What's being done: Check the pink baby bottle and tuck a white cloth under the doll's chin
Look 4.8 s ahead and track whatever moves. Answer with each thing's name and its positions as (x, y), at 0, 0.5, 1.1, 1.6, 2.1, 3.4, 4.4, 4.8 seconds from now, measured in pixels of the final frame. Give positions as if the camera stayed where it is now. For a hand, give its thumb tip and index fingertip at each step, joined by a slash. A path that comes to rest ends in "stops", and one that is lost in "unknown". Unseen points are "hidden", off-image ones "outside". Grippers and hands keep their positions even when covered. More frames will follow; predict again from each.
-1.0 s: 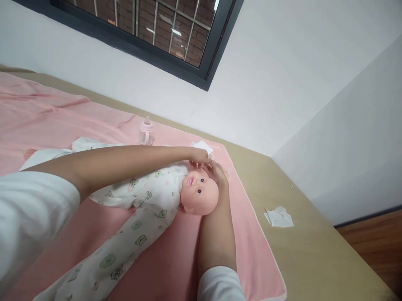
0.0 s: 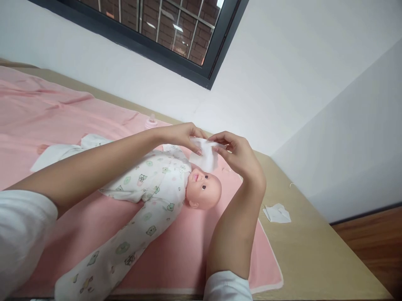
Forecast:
white cloth wipe: (205, 155) (195, 143) (188, 180) (188, 184) (189, 181) (188, 181) (192, 177) (193, 175)
left hand: (203, 155)/(208, 151) (197, 136)/(196, 129) (192, 176)/(183, 173) (193, 180)/(183, 175) (193, 181)/(184, 177) (189, 173)/(185, 173) (188, 167)/(190, 172) (185, 166)/(191, 172)
right hand: (213, 145)/(208, 141) (204, 137)/(207, 124) (212, 148)/(213, 146) (202, 162)/(203, 160) stops

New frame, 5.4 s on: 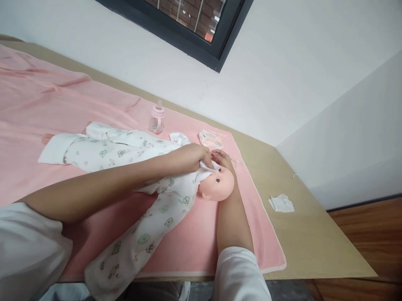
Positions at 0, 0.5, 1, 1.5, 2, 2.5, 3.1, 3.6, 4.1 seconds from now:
white cloth wipe: (205, 172) (205, 169) (202, 165) (204, 170) (202, 166) (205, 164) (205, 171) (206, 169) (208, 144)
left hand: (194, 162)/(212, 171) (193, 160)/(210, 168) (199, 161)/(208, 166) (195, 165)/(210, 173) (198, 159)/(207, 166) (199, 158)/(203, 164) (201, 166)/(211, 173) (198, 162)/(212, 168) (203, 144)/(207, 146)
right hand: (213, 153)/(213, 151) (213, 153)/(213, 151) (213, 153)/(213, 151) (213, 153)/(213, 151) (213, 153)/(214, 151) (213, 153)/(213, 151) (213, 153)/(213, 151) (213, 153)/(213, 151) (221, 137)/(221, 130)

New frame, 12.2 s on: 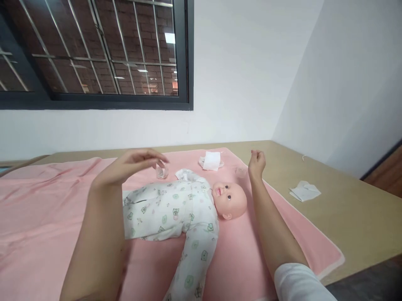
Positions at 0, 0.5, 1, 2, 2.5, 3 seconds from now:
pink baby bottle: (161, 169) (161, 169) (161, 169) (160, 168) (158, 168) (162, 156)
clear bottle cap: (240, 173) (240, 173) (238, 172) (238, 172) (238, 172) (240, 159)
left hand: (159, 162)/(164, 162) (158, 170)/(165, 163) (158, 174)/(162, 169) (155, 177)/(152, 173) (162, 174)/(153, 170) (169, 161)/(159, 159)
right hand: (255, 150)/(251, 152) (236, 168)/(242, 164) (235, 170)/(241, 165) (237, 171)/(243, 165) (237, 173)/(243, 165) (234, 159)/(244, 154)

